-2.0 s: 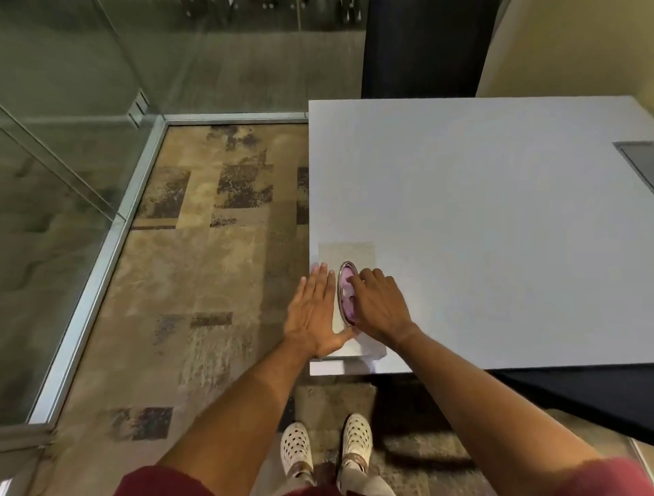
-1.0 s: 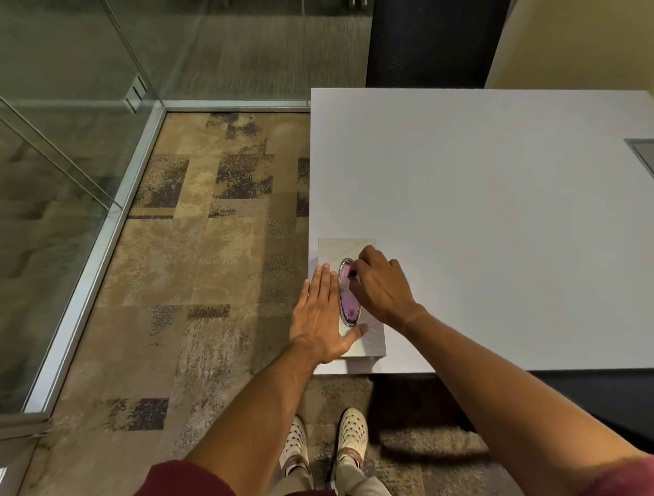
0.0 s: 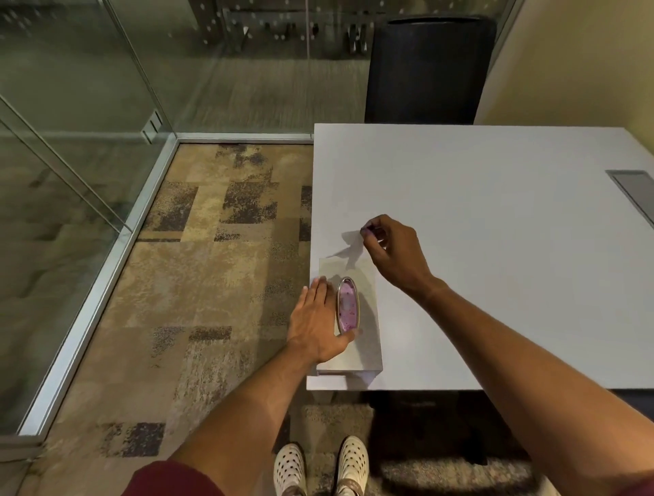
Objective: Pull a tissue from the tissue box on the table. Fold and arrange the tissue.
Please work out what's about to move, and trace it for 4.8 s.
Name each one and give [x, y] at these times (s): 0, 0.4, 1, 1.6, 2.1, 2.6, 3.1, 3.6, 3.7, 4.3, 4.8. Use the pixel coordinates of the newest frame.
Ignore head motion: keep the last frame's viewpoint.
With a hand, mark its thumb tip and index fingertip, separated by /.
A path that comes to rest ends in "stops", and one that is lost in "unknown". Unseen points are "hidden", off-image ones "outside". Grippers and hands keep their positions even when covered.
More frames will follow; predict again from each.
white tissue: [350, 248] [336, 232] [326, 231] [338, 225] [341, 223] [353, 221] [325, 216] [321, 217] [322, 219] [364, 191] [371, 177]
left hand: [361, 325]/[330, 277] [316, 231]/[310, 215] [308, 193]/[314, 198] [306, 192]/[310, 196] [309, 193]/[310, 194] [324, 207]/[324, 213] [313, 198]/[316, 194] [317, 188]/[327, 186] [320, 187]/[328, 186] [334, 211]/[338, 207] [315, 177]/[317, 177]
right hand: [365, 230]/[362, 232] [346, 208]/[343, 210] [333, 215]/[331, 204] [350, 200]/[344, 198] [363, 208]/[360, 208] [370, 200]/[361, 209] [382, 204]/[372, 205] [328, 202]/[338, 183] [327, 196]/[334, 181] [386, 144]/[382, 146] [442, 155]/[433, 161]

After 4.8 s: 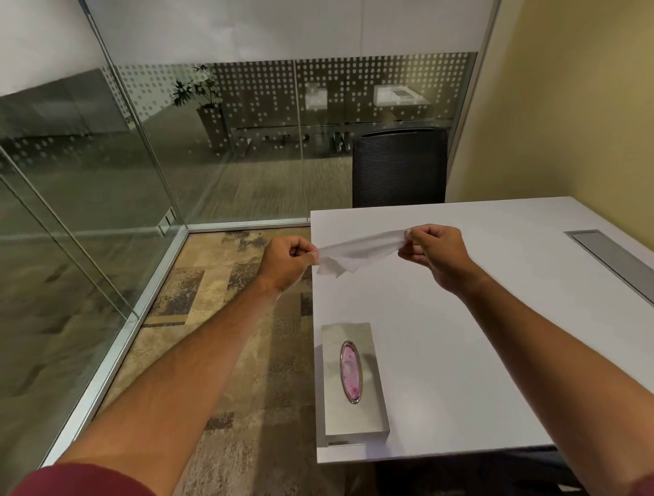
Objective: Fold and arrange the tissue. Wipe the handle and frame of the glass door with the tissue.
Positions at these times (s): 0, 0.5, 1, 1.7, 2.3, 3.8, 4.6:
white tissue: [358, 253] [356, 265] [347, 277] [348, 265] [342, 274] [293, 271] outside
left hand: [314, 256]/[316, 255] [315, 242]/[317, 242] [310, 240]/[313, 240] [297, 245]/[301, 244] [315, 243]/[317, 247] [276, 285]/[236, 253] outside
right hand: [409, 233]/[403, 238] [389, 241]/[383, 240] [381, 249]/[367, 261] [386, 249]/[378, 256] [361, 246]/[358, 241] [310, 286]/[302, 253] outside

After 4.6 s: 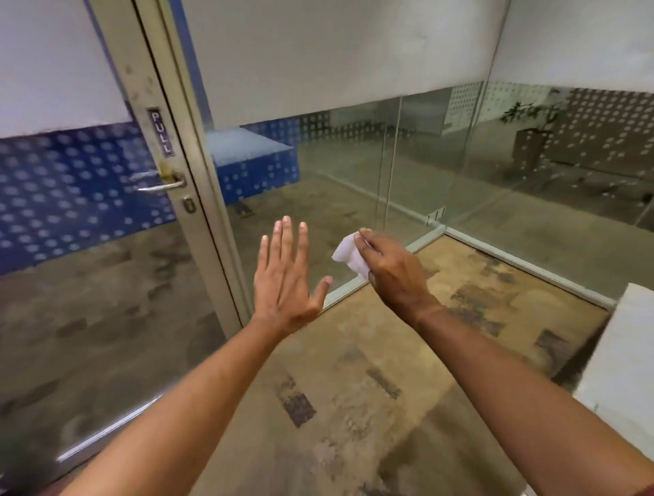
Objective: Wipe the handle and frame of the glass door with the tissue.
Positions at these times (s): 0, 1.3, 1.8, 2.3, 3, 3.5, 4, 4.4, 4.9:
white tissue: [352, 256] [150, 188] [131, 190] [131, 189] [150, 190] [174, 186] [173, 181] [175, 179] [172, 174]
left hand: [329, 274]/[299, 223] [134, 207]/[103, 180] [118, 195]/[98, 163] [123, 180]/[98, 153] stops
right hand: [368, 258]/[362, 234] [162, 186]/[152, 175] [139, 184]/[132, 179] [135, 193]/[134, 188] [166, 183]/[159, 183] [177, 184]/[177, 177] [179, 173]/[179, 172] [177, 171]/[176, 169] [170, 172]/[170, 168]

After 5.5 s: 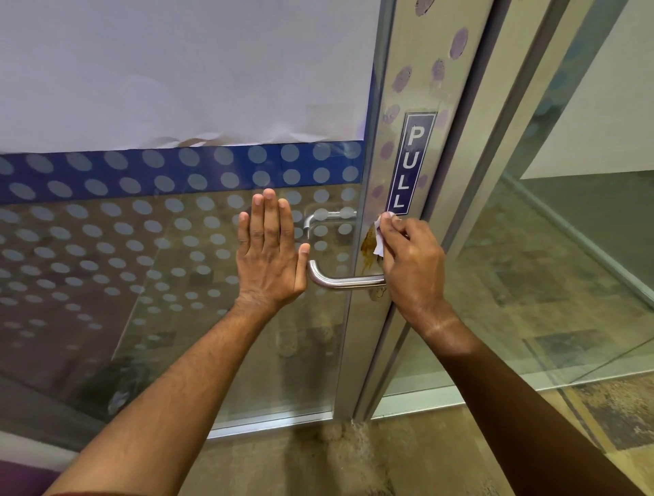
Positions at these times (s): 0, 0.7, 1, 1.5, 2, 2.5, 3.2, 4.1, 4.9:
white tissue: [380, 237] [378, 255] [411, 245] [388, 234] [410, 249] [379, 282] [362, 249] [371, 281] [380, 274]
right hand: [382, 239]/[389, 217] [388, 251]/[371, 244] [415, 242]/[409, 226] [385, 241]/[390, 222] [410, 251]/[414, 236] [379, 297]/[379, 289] [331, 281]/[362, 246] [378, 293]/[372, 291] [378, 269]/[386, 267]

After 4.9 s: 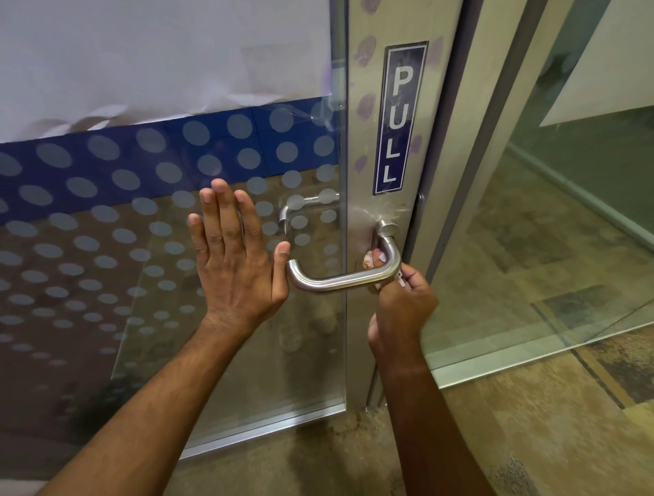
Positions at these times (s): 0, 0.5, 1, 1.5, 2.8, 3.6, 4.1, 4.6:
white tissue: [376, 264] [403, 238] [374, 284] [357, 266] [388, 204] [350, 259] [375, 222] [381, 166]
left hand: [284, 236]/[233, 192] [285, 236]/[232, 190] [284, 237]/[233, 190] [283, 236]/[234, 190] [283, 237]/[233, 186] [283, 237]/[233, 184] [278, 239]/[230, 181] [294, 207]/[251, 132]
right hand: [373, 259]/[383, 255] [402, 245]/[407, 223] [377, 297]/[375, 296] [365, 288]/[360, 263] [387, 214]/[391, 198] [354, 244]/[360, 235] [378, 226]/[378, 208] [383, 182]/[384, 148]

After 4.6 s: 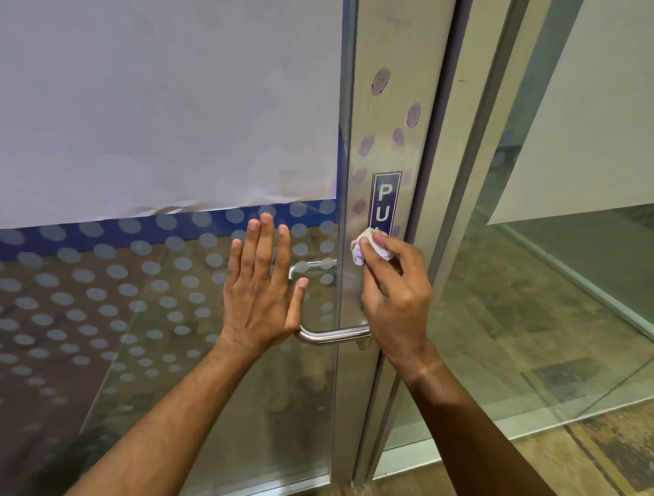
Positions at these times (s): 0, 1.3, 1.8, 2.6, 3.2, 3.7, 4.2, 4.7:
white tissue: [369, 246] [387, 229] [381, 233] [358, 201] [397, 174] [370, 194] [361, 185] [366, 168]
right hand: [370, 258]/[372, 234] [390, 254]/[390, 226] [387, 266]/[380, 233] [381, 225]/[366, 198] [408, 202]/[407, 166] [392, 222]/[380, 185] [390, 204]/[370, 176] [388, 186]/[378, 156]

